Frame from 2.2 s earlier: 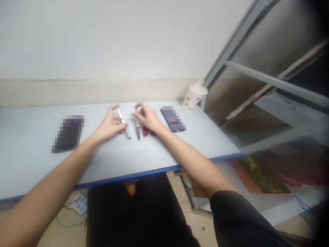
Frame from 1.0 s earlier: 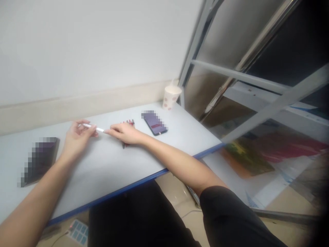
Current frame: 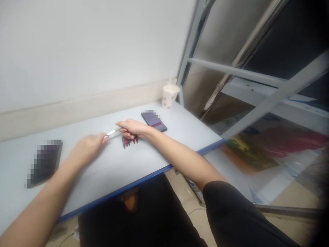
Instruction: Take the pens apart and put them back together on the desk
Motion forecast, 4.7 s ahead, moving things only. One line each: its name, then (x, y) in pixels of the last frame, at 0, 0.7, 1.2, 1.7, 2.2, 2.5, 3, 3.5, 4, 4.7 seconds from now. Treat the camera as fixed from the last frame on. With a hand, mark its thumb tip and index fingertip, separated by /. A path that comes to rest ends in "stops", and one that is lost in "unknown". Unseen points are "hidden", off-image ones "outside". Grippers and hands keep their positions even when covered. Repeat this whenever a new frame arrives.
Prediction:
left hand: (107, 138)/(104, 141) (107, 137)/(111, 138) (107, 137)/(110, 137) (107, 136)/(107, 142) (108, 138)/(109, 134) (107, 138)/(109, 134) (106, 135)/(110, 132) (106, 136)/(111, 133) (106, 136)/(109, 132) (109, 138)/(110, 134)
right hand: (114, 123)/(126, 129) (114, 130)/(121, 135) (114, 131)/(120, 134) (113, 127)/(115, 126) (117, 117)/(119, 116) (117, 118)/(119, 116) (113, 124)/(114, 122) (113, 130)/(117, 132) (115, 132)/(116, 126) (113, 133)/(118, 130)

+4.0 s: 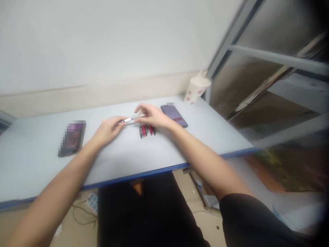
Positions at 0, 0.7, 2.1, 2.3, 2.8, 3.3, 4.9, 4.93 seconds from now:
white pen with grey grip: (129, 119) (130, 122) (126, 114) (125, 114) (134, 110) (129, 119) (132, 126) (132, 126)
left hand: (126, 123)/(128, 120) (129, 126)/(129, 123) (117, 110)/(114, 111) (115, 108)/(112, 111) (136, 104)/(129, 99) (133, 110)/(129, 107) (138, 117)/(132, 113) (138, 118)/(132, 113)
right hand: (135, 121)/(136, 116) (133, 122)/(137, 120) (131, 118)/(139, 121) (131, 119)/(142, 124) (129, 123)/(142, 127) (141, 111)/(145, 116) (155, 127)/(152, 129) (154, 127)/(151, 128)

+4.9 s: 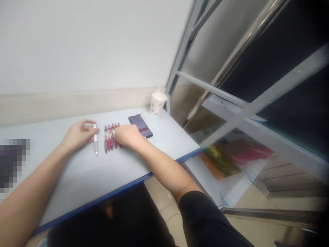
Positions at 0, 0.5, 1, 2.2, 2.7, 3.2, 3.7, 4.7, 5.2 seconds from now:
white pen with grey grip: (96, 140) (97, 139) (95, 141) (100, 141) (98, 142) (99, 142) (98, 145) (90, 144) (90, 144)
black gel pen: hidden hidden (121, 135) (120, 134) (119, 132) (117, 129) (119, 133) stops

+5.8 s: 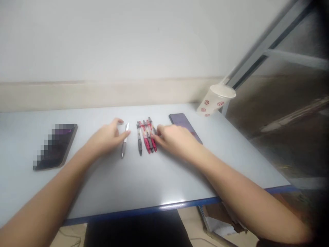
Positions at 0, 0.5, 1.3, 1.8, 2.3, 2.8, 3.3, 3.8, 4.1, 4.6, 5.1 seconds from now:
white pen with grey grip: (125, 140) (133, 139) (133, 132) stops
black gel pen: (154, 131) (146, 135) (144, 124) (142, 118) (142, 130) (142, 132) (142, 133) (140, 131) (143, 131) (150, 122) (142, 130)
left hand: (129, 129)/(123, 122) (139, 132)/(140, 130) (143, 142)/(144, 134) (143, 151)/(146, 138) (137, 133)/(141, 124) (133, 131)/(124, 142) (136, 135)/(126, 143) (134, 131)/(131, 142) (140, 132)/(132, 149) (139, 133)/(136, 139) (138, 133)/(136, 143)
right hand: (155, 130)/(162, 134) (148, 140)/(153, 146) (147, 131)/(149, 136) (150, 128)/(153, 130) (152, 118)/(163, 141) (150, 134)/(152, 137) (148, 138)/(150, 135) (149, 131)/(151, 132) (156, 121)/(153, 123) (164, 111)/(165, 109) (153, 128)/(151, 125)

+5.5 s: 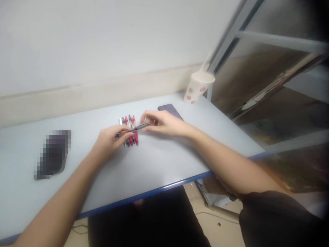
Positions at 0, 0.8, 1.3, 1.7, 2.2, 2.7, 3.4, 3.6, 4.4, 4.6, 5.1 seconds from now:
black gel pen: (133, 130) (134, 133) (135, 132) (136, 133) (151, 127) (149, 126) (150, 128) (153, 127) (152, 132) (153, 129) (156, 130)
red gel pen: (135, 131) (135, 131) (135, 131) (135, 131) (135, 131) (134, 130) (135, 130) (122, 124) (120, 128) (124, 129) (126, 135)
left hand: (131, 134)/(131, 133) (131, 136)/(133, 137) (129, 134)/(131, 132) (124, 126)/(122, 127) (139, 132)/(132, 133) (138, 134)/(134, 133) (135, 135)/(132, 138) (122, 128)/(120, 132) (129, 132)/(108, 110) (131, 131)/(110, 110) (131, 129)/(122, 116)
right hand: (140, 130)/(146, 132) (139, 134)/(139, 133) (138, 130)/(144, 140) (136, 135)/(138, 133) (146, 120)/(142, 110) (142, 116)/(142, 106) (142, 114)/(145, 109) (145, 115)/(147, 109) (142, 119)/(144, 114) (143, 117)/(146, 112) (143, 119)/(146, 114)

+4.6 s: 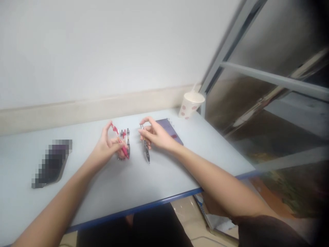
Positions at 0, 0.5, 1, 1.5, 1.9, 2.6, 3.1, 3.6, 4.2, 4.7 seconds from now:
red gel pen: (120, 141) (121, 147) (118, 150) (121, 148) (122, 148) (123, 144) (126, 138) (113, 122) (125, 133) (125, 133)
left hand: (126, 144)/(109, 123) (127, 142)/(120, 128) (123, 141)/(120, 129) (123, 140)/(118, 128) (123, 140)/(118, 128) (123, 138)/(114, 129) (122, 139)/(118, 139) (110, 129)/(109, 133) (117, 138)/(118, 142) (113, 135)/(112, 149)
right hand: (138, 131)/(141, 126) (138, 132)/(141, 128) (140, 130)/(142, 127) (140, 128)/(143, 124) (136, 136)/(139, 129) (134, 133)/(139, 137) (132, 129)/(146, 143) (135, 145)/(148, 149) (144, 142)/(153, 146) (139, 139)/(151, 144)

